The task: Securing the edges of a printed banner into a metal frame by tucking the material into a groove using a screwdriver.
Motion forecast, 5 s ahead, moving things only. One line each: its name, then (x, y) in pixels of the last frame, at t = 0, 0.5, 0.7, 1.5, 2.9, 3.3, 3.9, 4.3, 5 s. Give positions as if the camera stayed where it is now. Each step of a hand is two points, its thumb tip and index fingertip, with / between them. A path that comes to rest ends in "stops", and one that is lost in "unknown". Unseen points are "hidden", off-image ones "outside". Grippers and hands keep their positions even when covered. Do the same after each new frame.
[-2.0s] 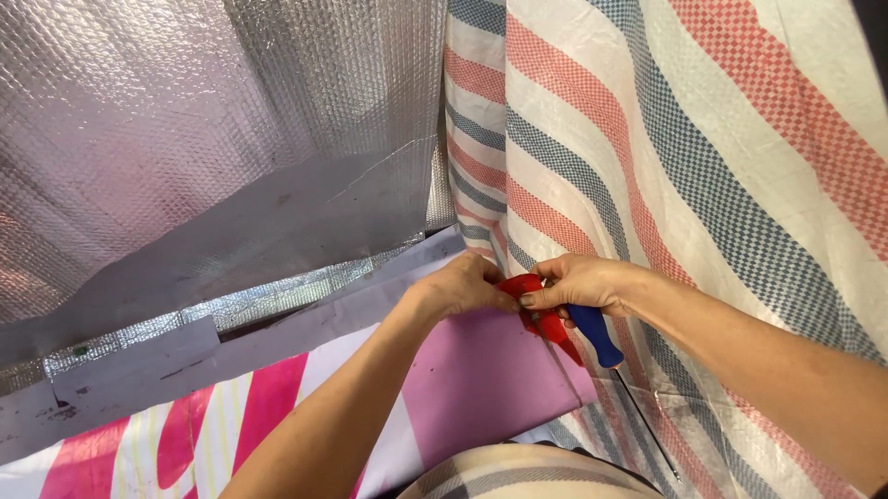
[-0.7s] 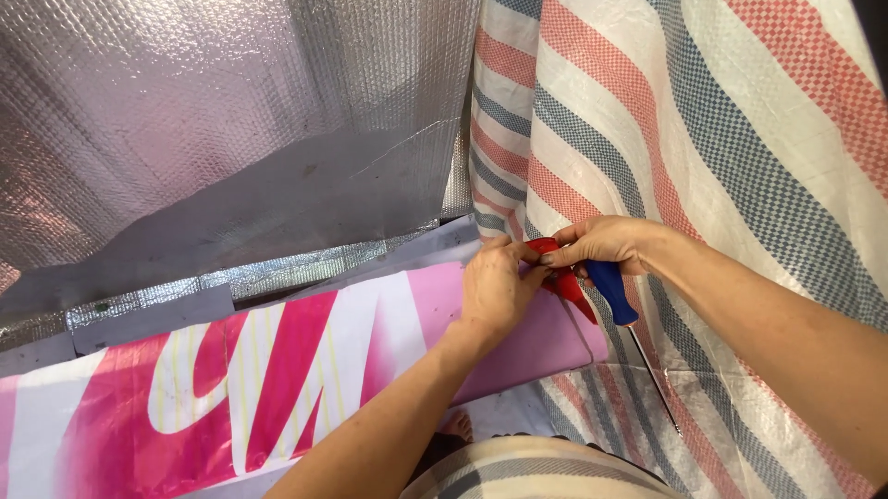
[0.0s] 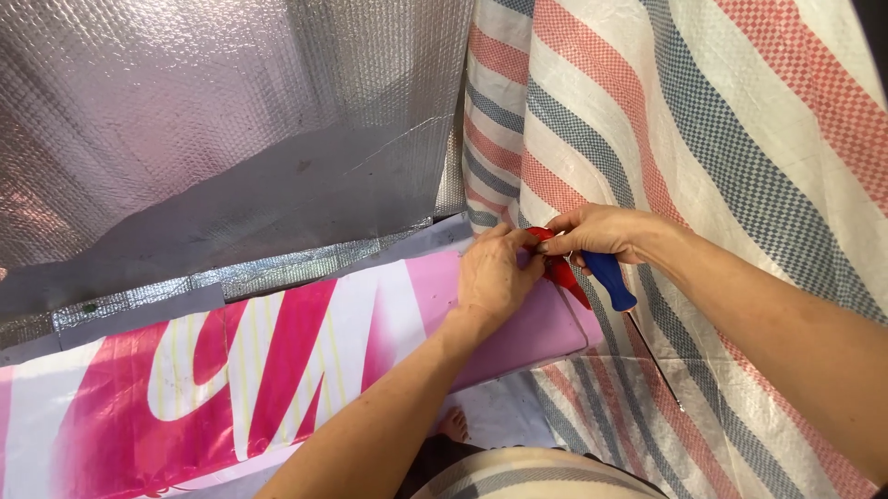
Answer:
blue-handled screwdriver: (622, 299) (646, 303) (640, 302) hidden hidden hidden (630, 303) (651, 272) (658, 277)
right hand: (542, 251)/(542, 244) (553, 251)/(551, 242) (547, 249)/(549, 243) (546, 252)/(548, 253) (539, 251)/(550, 265) (540, 250)/(542, 247) (547, 250)/(544, 248) (557, 254)/(545, 244) (550, 249)/(546, 252)

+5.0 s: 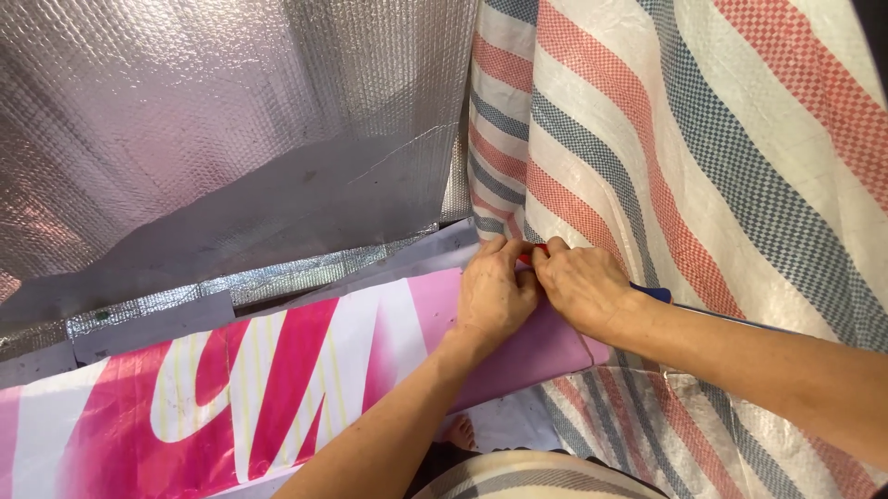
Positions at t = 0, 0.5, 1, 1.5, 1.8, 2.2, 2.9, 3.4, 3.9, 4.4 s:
right hand: (549, 265)/(546, 266) (549, 267)/(556, 281) (548, 264)/(552, 267) (552, 266)/(546, 262) (551, 266)/(555, 272) (551, 266)/(544, 256) (551, 262)/(539, 254) (556, 271)/(541, 262) (556, 275)/(545, 266) (546, 269)/(554, 275)

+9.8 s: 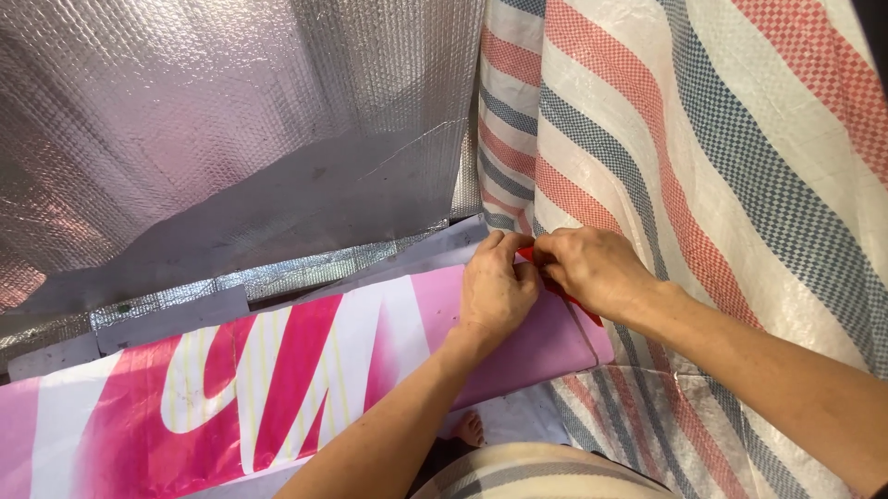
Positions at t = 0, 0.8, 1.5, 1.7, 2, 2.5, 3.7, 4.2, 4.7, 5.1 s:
blue-handled screwdriver: hidden hidden (667, 290) (665, 295) (659, 319) (648, 364) (554, 419) (452, 456) (492, 428) (448, 446)
pink and red printed banner: (302, 381) (302, 383) (303, 381) (304, 381) (305, 380) (308, 378) (226, 396) (157, 438) (116, 441) (86, 444)
left hand: (521, 269)/(531, 250) (522, 269)/(532, 248) (522, 268)/(533, 248) (522, 268)/(532, 246) (522, 267)/(534, 246) (525, 259)/(534, 241) (293, 315)/(278, 316) (263, 343)/(246, 315) (29, 415)/outside (9, 415)/outside
right hand: (554, 269)/(539, 259) (550, 266)/(547, 258) (556, 260)/(541, 251) (554, 260)/(545, 255) (555, 259)/(554, 258) (544, 326)/(555, 310) (423, 381)/(445, 361) (325, 425)/(357, 383) (409, 389)/(422, 361) (362, 392)/(384, 397)

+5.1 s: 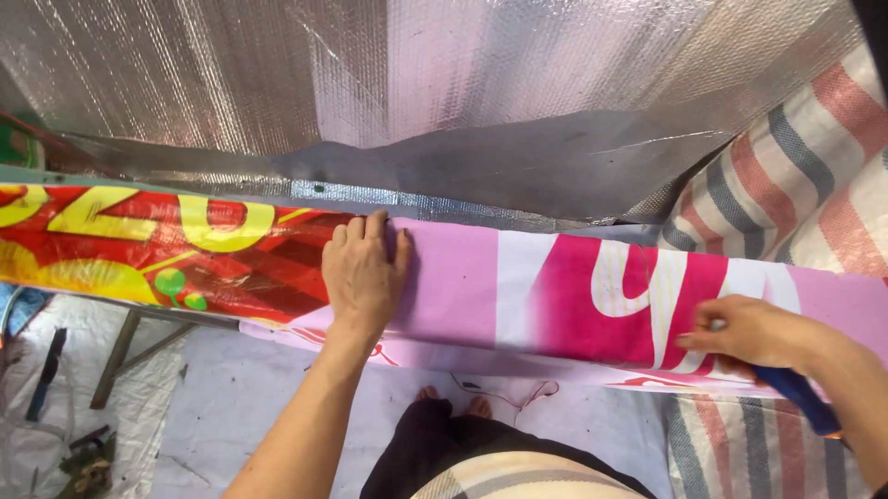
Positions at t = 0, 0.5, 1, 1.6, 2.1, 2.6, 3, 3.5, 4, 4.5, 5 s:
blue-handled screwdriver: (819, 416) (654, 409) (574, 378) (489, 346) (437, 373) (348, 315) (353, 318) (352, 311) (360, 301) (374, 292) (332, 315)
pink and red printed banner: (430, 284) (444, 289) (428, 280) (369, 268) (337, 272) (295, 271) (296, 276) (291, 266) (301, 260) (313, 262) (296, 265)
left hand: (402, 231)/(380, 213) (401, 233)/(379, 212) (406, 227)/(387, 208) (363, 232)/(359, 174) (302, 205)/(286, 212) (287, 194)/(272, 199) (284, 196)/(262, 199) (205, 198)/(179, 192) (220, 175)/(198, 175) (220, 181)/(207, 187) (227, 180)/(211, 198)
right hand: (683, 345)/(708, 357) (537, 343)/(562, 329) (453, 309)/(477, 303) (417, 296)/(434, 281) (376, 294)/(401, 293) (299, 235)/(324, 221) (308, 231)/(344, 208) (307, 232)/(340, 213) (325, 217)/(337, 211) (339, 212)/(349, 208) (282, 220)/(310, 209)

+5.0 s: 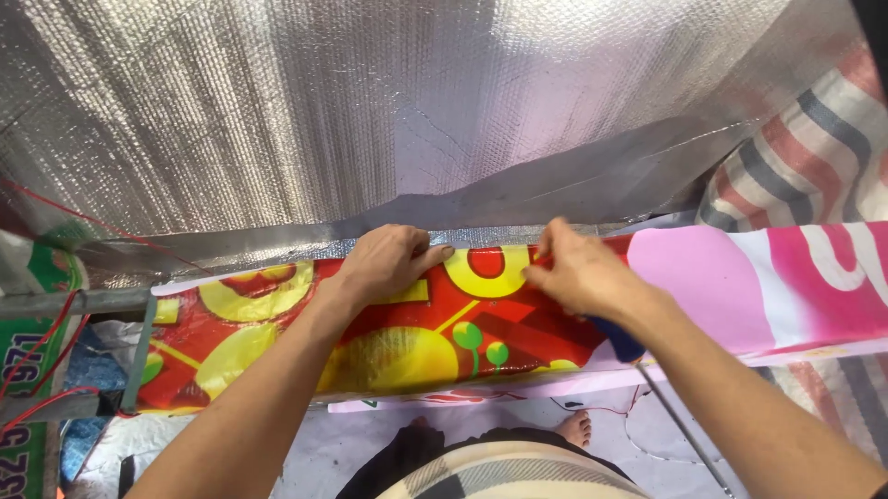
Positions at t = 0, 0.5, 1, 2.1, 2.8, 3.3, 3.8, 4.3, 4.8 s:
blue-handled screwdriver: (633, 353) (620, 365) (609, 354) hidden hidden hidden (596, 366) stops
pink and red printed banner: (555, 316) (551, 310) (545, 312) (558, 309) (550, 309) (554, 308) (541, 312) (543, 315) (533, 314)
left hand: (443, 250)/(419, 271) (439, 242)/(411, 267) (486, 245)/(458, 252) (470, 249)/(452, 261) (488, 254)/(472, 262) (487, 253)/(472, 259) (476, 250)/(477, 238) (185, 314)/(138, 264) (177, 285)/(160, 290)
right hand: (530, 276)/(545, 259) (517, 277)/(527, 246) (522, 273)/(529, 258) (516, 302)/(530, 258) (515, 294)/(528, 248) (528, 291)/(524, 246) (493, 310)/(499, 250) (484, 313)/(501, 251) (480, 315)/(493, 252)

